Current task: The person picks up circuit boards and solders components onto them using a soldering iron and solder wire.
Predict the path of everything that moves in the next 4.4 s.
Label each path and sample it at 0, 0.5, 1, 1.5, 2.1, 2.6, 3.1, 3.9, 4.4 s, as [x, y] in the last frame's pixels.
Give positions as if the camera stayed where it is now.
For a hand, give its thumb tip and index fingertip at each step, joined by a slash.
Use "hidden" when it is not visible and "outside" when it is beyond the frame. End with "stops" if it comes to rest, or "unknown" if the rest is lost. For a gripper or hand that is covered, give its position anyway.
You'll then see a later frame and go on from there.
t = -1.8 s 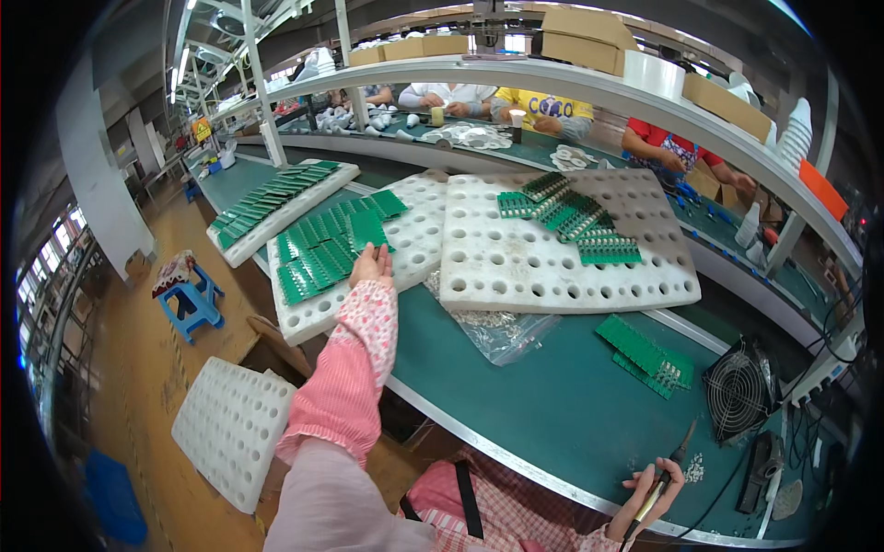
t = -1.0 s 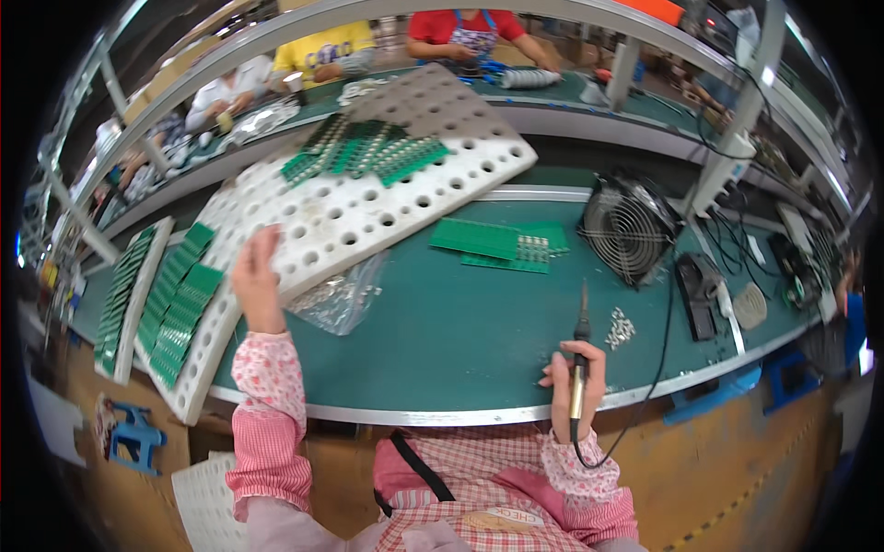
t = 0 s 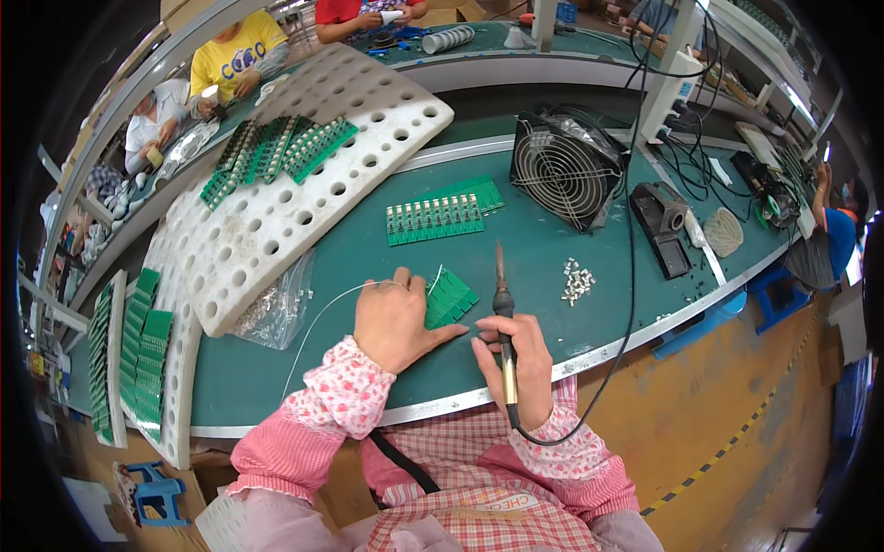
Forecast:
soldering iron: [506, 328] [493, 350] [497, 339] [498, 315] [501, 316] [516, 296] [547, 311] [539, 317] [537, 313]
solder wire: [362, 286] [363, 359] [374, 340] [346, 297] [352, 308] [349, 305] [379, 287] [369, 287] [369, 286]
green circuit board panel: [442, 299] [450, 337] [450, 340] [453, 347] [457, 348] [464, 349] [467, 312] [455, 317] [456, 314]
left hand: [451, 333]/[415, 291] [441, 391]/[424, 356] [436, 374]/[420, 361] [391, 308]/[384, 313] [401, 318]/[389, 328] [396, 310]/[394, 327] [404, 325]/[403, 313] [387, 305]/[398, 301] [387, 304]/[399, 298]
right hand: [481, 343]/[489, 322] [475, 371]/[475, 347] [476, 376]/[470, 354] [477, 343]/[475, 311] [477, 340]/[480, 305] [483, 309]/[497, 281] [519, 303]/[540, 289] [509, 327]/[525, 308] [508, 324]/[526, 308]

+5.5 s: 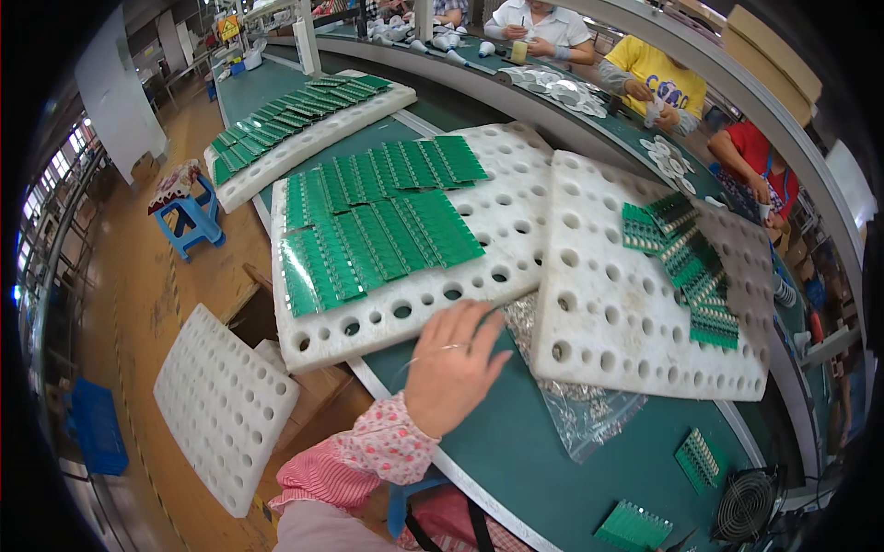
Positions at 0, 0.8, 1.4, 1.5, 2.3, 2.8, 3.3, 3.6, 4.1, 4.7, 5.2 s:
soldering iron: hidden hidden hidden hidden hidden [651, 532] outside outside outside outside outside
solder wire: [439, 349] [406, 338] [521, 467] [515, 472] hidden hidden hidden hidden [675, 393] [642, 439] [639, 464]
green circuit board panel: [634, 527] [632, 519] [631, 512] [627, 515] [526, 253] [450, 219] [469, 226] [475, 232] [483, 246] stops
green circuit board panel: [698, 461] [698, 461] [698, 461] [698, 461] [698, 461] [698, 461] [698, 461] [698, 461] [695, 453] [667, 495] [640, 540]
left hand: [506, 362]/[505, 321] [460, 335]/[446, 282] [583, 507]/[598, 471] [581, 515]/[594, 487] [491, 308]/[485, 280] [453, 240]/[445, 216] [483, 253]/[470, 225] [491, 246]/[479, 221] [674, 445]/[694, 413] [644, 486]/[652, 469] [626, 523]/[641, 510]
right hand: outside/[659, 550] outside [653, 551]/[675, 535] outside/[667, 536] [645, 536]/[649, 531] [633, 540]/[640, 533] [621, 549]/[627, 543] outside outside outside outside

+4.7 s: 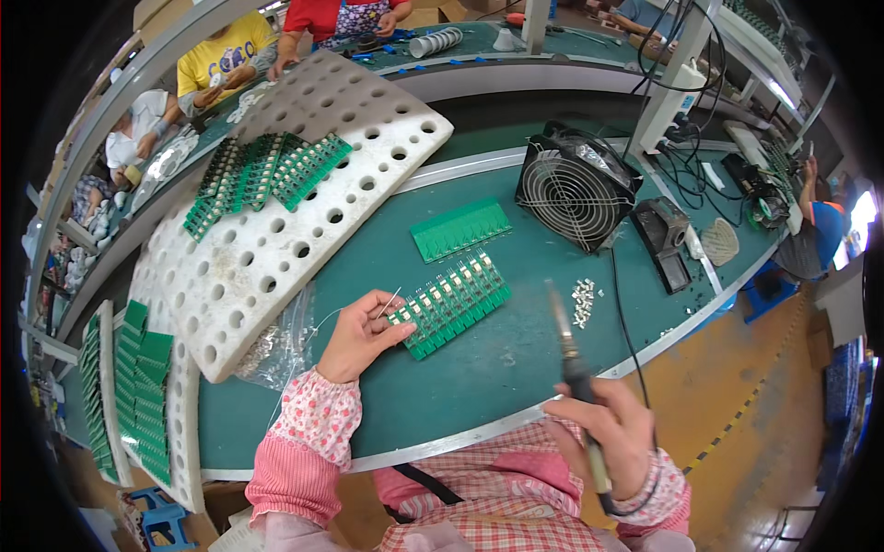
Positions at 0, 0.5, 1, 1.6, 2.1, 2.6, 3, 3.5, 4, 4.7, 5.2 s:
soldering iron: [580, 386] [572, 371] [530, 377] [534, 370] [508, 361] [506, 358] [506, 357] [514, 358] [516, 357] [483, 329] [497, 327]
solder wire: [345, 309] [364, 328] [375, 329] [371, 332] [369, 341] hidden hidden hidden [129, 399] [309, 350] [371, 342]
green circuit board panel: [156, 356] [156, 356] [156, 356] [156, 356] [156, 356] [156, 356] [164, 343] [164, 345] [144, 375] [406, 351] [427, 337]
green circuit board panel: [449, 305] [487, 360] [479, 340] [471, 356] [461, 364] [464, 370] [459, 366] [467, 366] [462, 371] [428, 395] [428, 395]
left hand: [411, 327]/[405, 306] [435, 370]/[439, 343] [444, 347]/[452, 325] [441, 361]/[449, 336] [430, 374]/[435, 348] [214, 369]/[210, 364] [181, 356]/[141, 345] [185, 366]/[145, 344] [179, 389]/[118, 350] [397, 429]/[375, 305] [390, 370]/[403, 340]
right hand: [559, 420]/[558, 403] [539, 376]/[548, 352] [505, 406]/[495, 397] [506, 393]/[506, 379] [486, 392]/[484, 371] [489, 386]/[488, 365] [491, 380]/[488, 360] [497, 384]/[496, 364] [500, 387]/[499, 366] [437, 350]/[469, 293] [449, 341]/[488, 293]

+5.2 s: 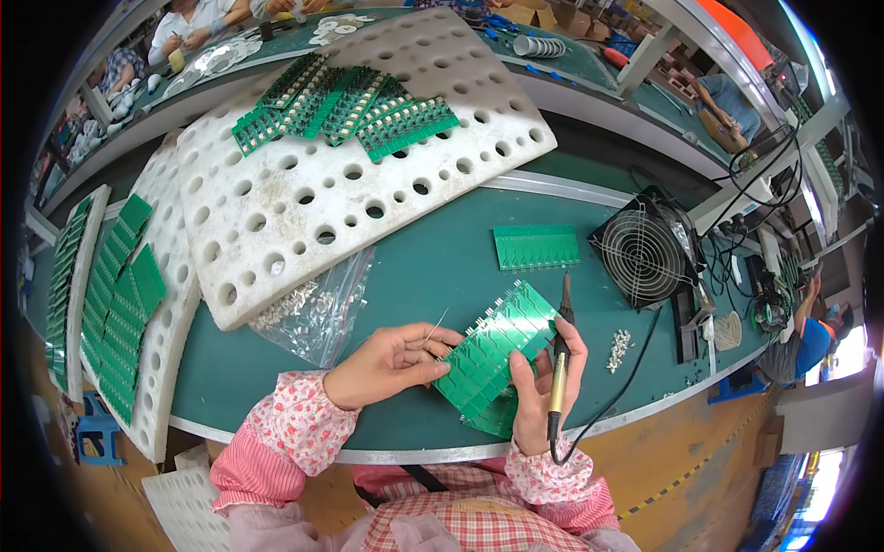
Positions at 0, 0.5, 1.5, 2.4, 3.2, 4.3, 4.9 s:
solder wire: [428, 335] [429, 332] [377, 323] [155, 300] [169, 304] [173, 288] [164, 306]
green circuit board panel: [497, 349] [493, 349] [421, 329] [149, 266] [155, 251] stops
left hand: [445, 371]/[461, 342] [442, 372]/[458, 345] [392, 356]/[404, 338] [177, 280]/[152, 259] [185, 290]/[166, 264] [182, 270]/[168, 242] [176, 295]/[166, 258]
right hand: [512, 357]/[559, 322] [508, 359]/[552, 325] [518, 370]/[551, 332] [542, 392]/[557, 365] [540, 369]/[552, 344] [550, 384]/[555, 365] [582, 406]/[593, 395]

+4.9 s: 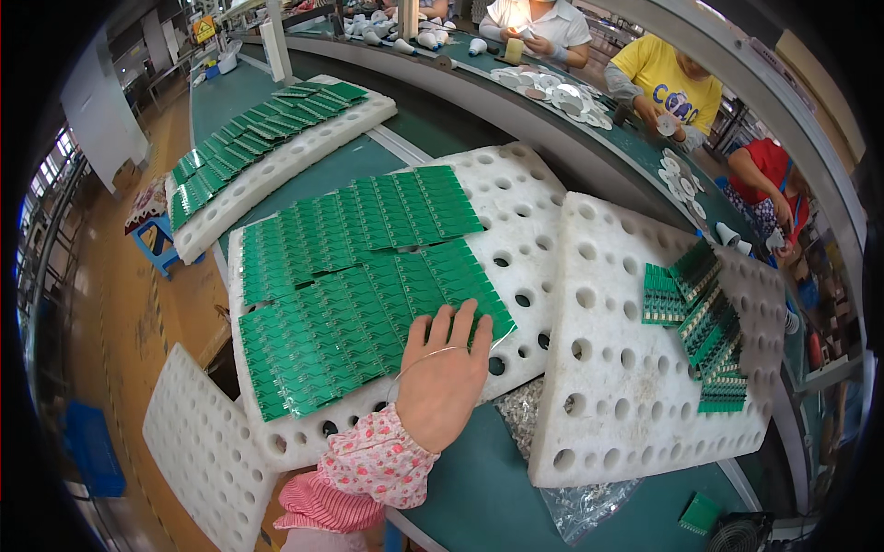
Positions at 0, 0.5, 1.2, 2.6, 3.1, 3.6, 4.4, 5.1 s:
solder wire: [435, 353] [476, 449] [486, 444] [580, 533] [580, 517] [575, 503] outside [637, 527]
left hand: [460, 358]/[483, 312] [571, 457]/[547, 432] [577, 474]/[562, 462] outside outside [610, 550]/[607, 544] outside [642, 550]/outside

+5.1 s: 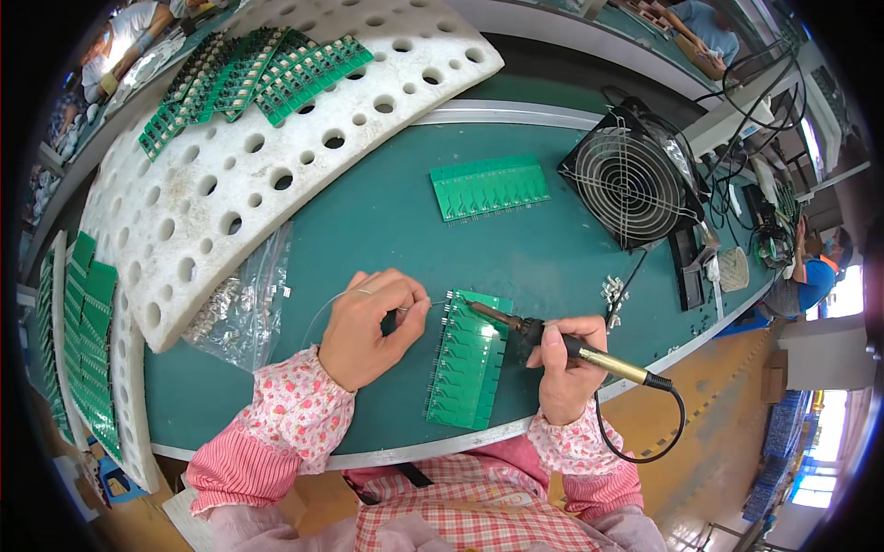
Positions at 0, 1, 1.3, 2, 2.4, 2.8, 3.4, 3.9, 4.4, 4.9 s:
left hand: [418, 306]/[407, 317] [426, 308]/[418, 314] [427, 308]/[416, 316] [427, 304]/[419, 310] [414, 311]/[402, 325] [422, 323]/[407, 333] [429, 318]/[414, 328] [427, 318]/[416, 325] [434, 315]/[421, 321] [426, 315]/[412, 320]
right hand: [544, 332]/[558, 327] [529, 339]/[547, 333] [540, 331]/[556, 324] [526, 332]/[540, 329] [540, 328]/[555, 326] [533, 342]/[549, 343] [527, 343]/[541, 339] [530, 343]/[545, 342] [527, 343]/[541, 338] [539, 343]/[553, 341]

